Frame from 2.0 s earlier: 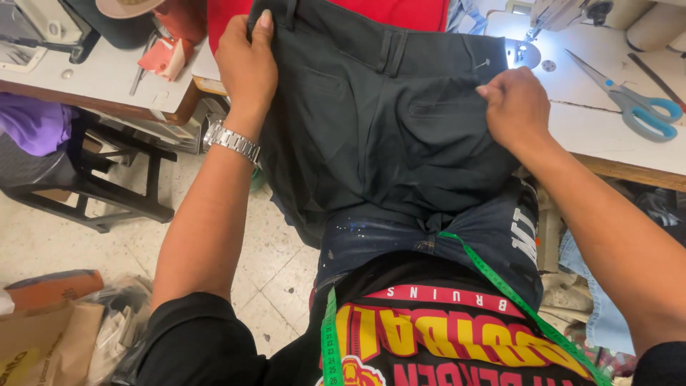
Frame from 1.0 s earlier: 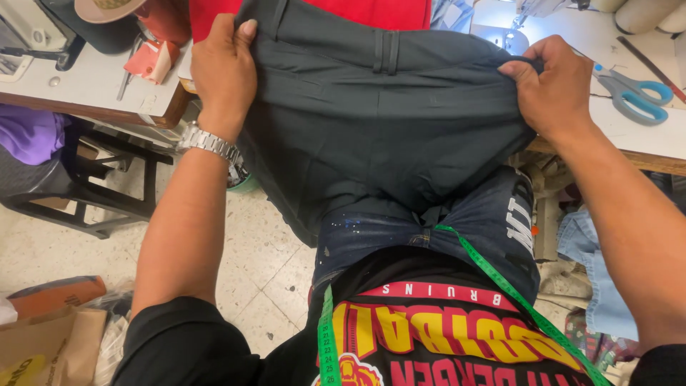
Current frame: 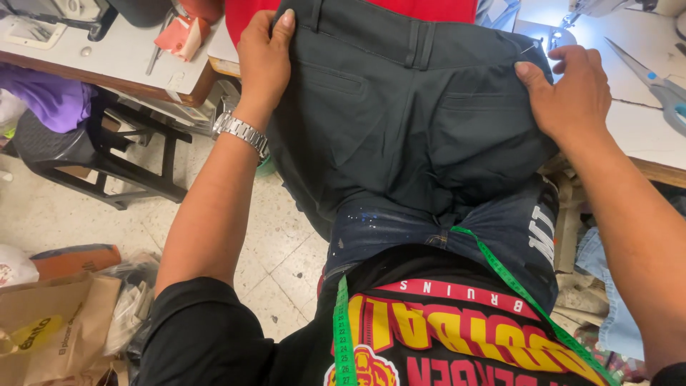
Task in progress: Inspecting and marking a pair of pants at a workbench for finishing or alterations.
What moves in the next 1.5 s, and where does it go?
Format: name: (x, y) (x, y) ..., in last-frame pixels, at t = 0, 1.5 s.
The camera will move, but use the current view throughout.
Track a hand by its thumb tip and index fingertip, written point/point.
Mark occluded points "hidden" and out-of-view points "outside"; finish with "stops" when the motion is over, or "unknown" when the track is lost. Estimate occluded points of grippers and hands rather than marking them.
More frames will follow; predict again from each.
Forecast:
left hand: (290, 13)/(289, 25) (280, 10)/(279, 39)
right hand: (524, 65)/(552, 58) (528, 62)/(534, 61)

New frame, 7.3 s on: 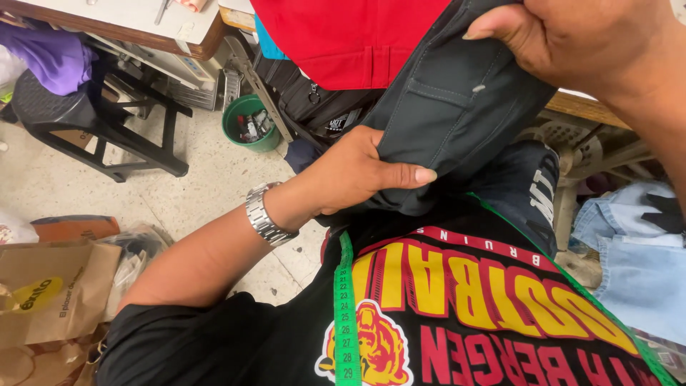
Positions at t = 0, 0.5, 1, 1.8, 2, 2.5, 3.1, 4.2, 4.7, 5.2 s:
dark gray pants: (456, 113) (454, 118) (418, 171) (416, 177) (417, 177) (412, 172) (413, 175) (431, 169) (453, 143) (523, 114)
left hand: (429, 178)/(428, 171) (419, 180)/(408, 175) (371, 151)/(380, 142) (348, 155)/(355, 153) (345, 144)/(351, 142) (333, 163)/(339, 167) (340, 179)/(347, 184) (337, 205)/(354, 197) (333, 195)/(368, 182) (360, 59)/(402, 62)

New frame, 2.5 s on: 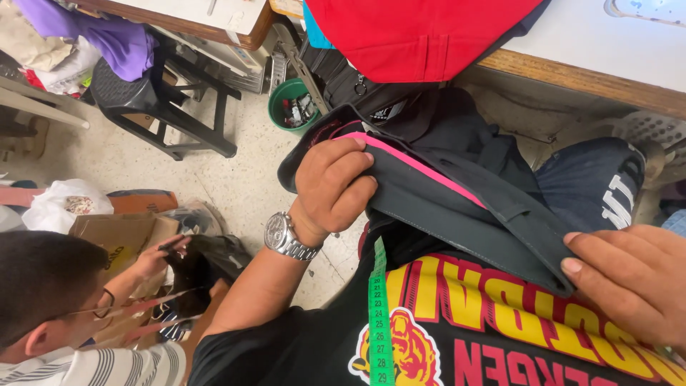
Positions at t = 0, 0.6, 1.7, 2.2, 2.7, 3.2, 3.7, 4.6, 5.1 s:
dark gray pants: (450, 188) (451, 191) (472, 184) (502, 152) (593, 127) (486, 164) (451, 139) (478, 144) (476, 148)
left hand: (364, 177)/(370, 180) (369, 196)/(377, 199) (367, 215)/(386, 208) (364, 202)/(402, 190) (399, 66)/(446, 69) (416, 105)/(435, 91) (515, 163)/(529, 152) (536, 164)/(534, 170) (522, 179)/(497, 184)
right hand: (588, 289)/(570, 263) (583, 281)/(569, 263) (561, 171)/(578, 168) (644, 50)/(680, 52) outside (563, 183)/(566, 175) (570, 178)/(579, 174) (559, 172)/(559, 160) unknown

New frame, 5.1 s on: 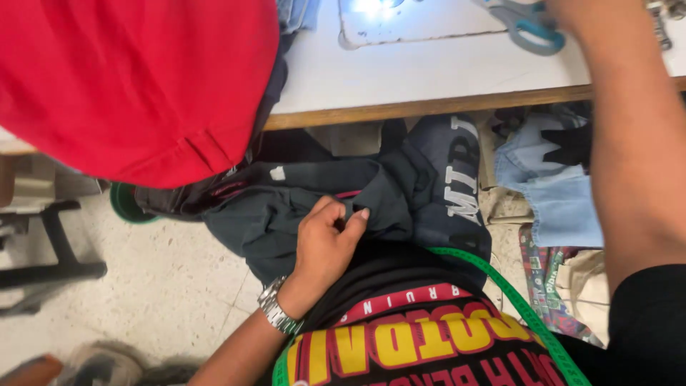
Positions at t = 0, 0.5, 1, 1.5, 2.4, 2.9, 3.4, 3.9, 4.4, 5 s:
dark gray pants: (311, 204) (294, 203) (291, 204) (285, 213) (293, 226) (298, 223) (296, 228) (293, 230) (288, 231) (285, 233)
thin metal blade: hidden hidden (379, 200) (395, 190) (397, 286) (398, 301) (433, 291) (401, 263) (390, 271) (381, 271)
left hand: (363, 214)/(345, 228) (360, 217)/(351, 219) (358, 225)/(355, 217) (375, 257)/(367, 250) (365, 263)/(371, 269) (372, 270)/(372, 273) (370, 270)/(368, 266) (368, 275)/(367, 268) (356, 272)/(358, 266) (357, 274)/(358, 271)

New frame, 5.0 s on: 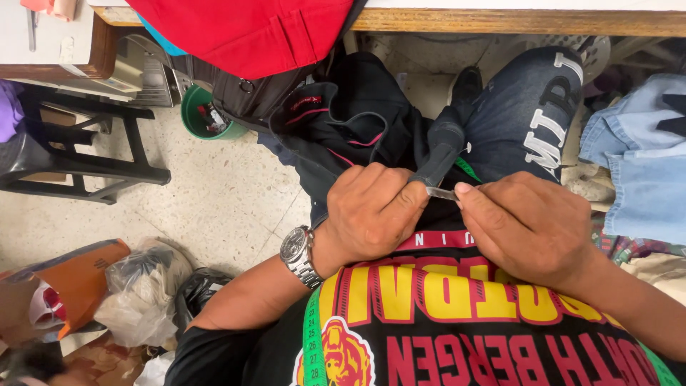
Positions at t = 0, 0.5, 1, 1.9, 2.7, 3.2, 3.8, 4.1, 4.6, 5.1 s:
thin metal blade: (443, 194) (440, 196) (436, 194) (445, 203) (443, 205) (442, 207) (443, 211) (448, 208) (454, 214) (452, 204)
left hand: (421, 186)/(419, 189) (422, 187)/(420, 188) (434, 196)/(422, 192) (428, 199)/(421, 202) (427, 206)/(422, 211) (426, 209)/(420, 217) (434, 215)/(424, 222) (440, 218)/(427, 219) (439, 216)/(434, 207) (441, 212)/(432, 206)
right hand: (467, 195)/(461, 190) (464, 195)/(458, 189) (465, 191)/(455, 184) (495, 194)/(466, 193) (482, 199)/(464, 196) (475, 202)/(463, 196) (477, 216)/(463, 199) (483, 206)/(462, 197) (490, 203)/(473, 201) (486, 200)/(468, 196)

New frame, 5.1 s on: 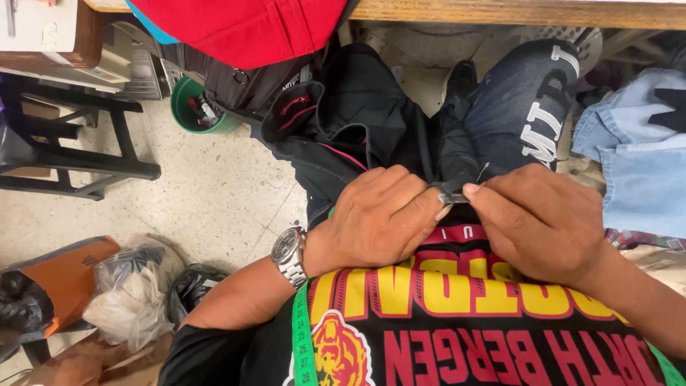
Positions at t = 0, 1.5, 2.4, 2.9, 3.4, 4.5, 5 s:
dark gray pants: (354, 134) (356, 133) (373, 134) (372, 141) (362, 137) (352, 137) (353, 138)
thin metal blade: (453, 198) (477, 167) (574, 119) hidden hidden hidden hidden
blue-handled scissors: hidden hidden hidden outside hidden (496, 164) (502, 183)
left hand: (443, 206)/(434, 200) (438, 207)/(439, 205) (425, 195)/(423, 186) (417, 175)/(407, 171) (429, 175)/(435, 161) (436, 191)/(440, 176) (433, 192)/(444, 175)
right hand: (488, 194)/(469, 190) (453, 178)/(464, 191) (526, 123)/(524, 121) unknown

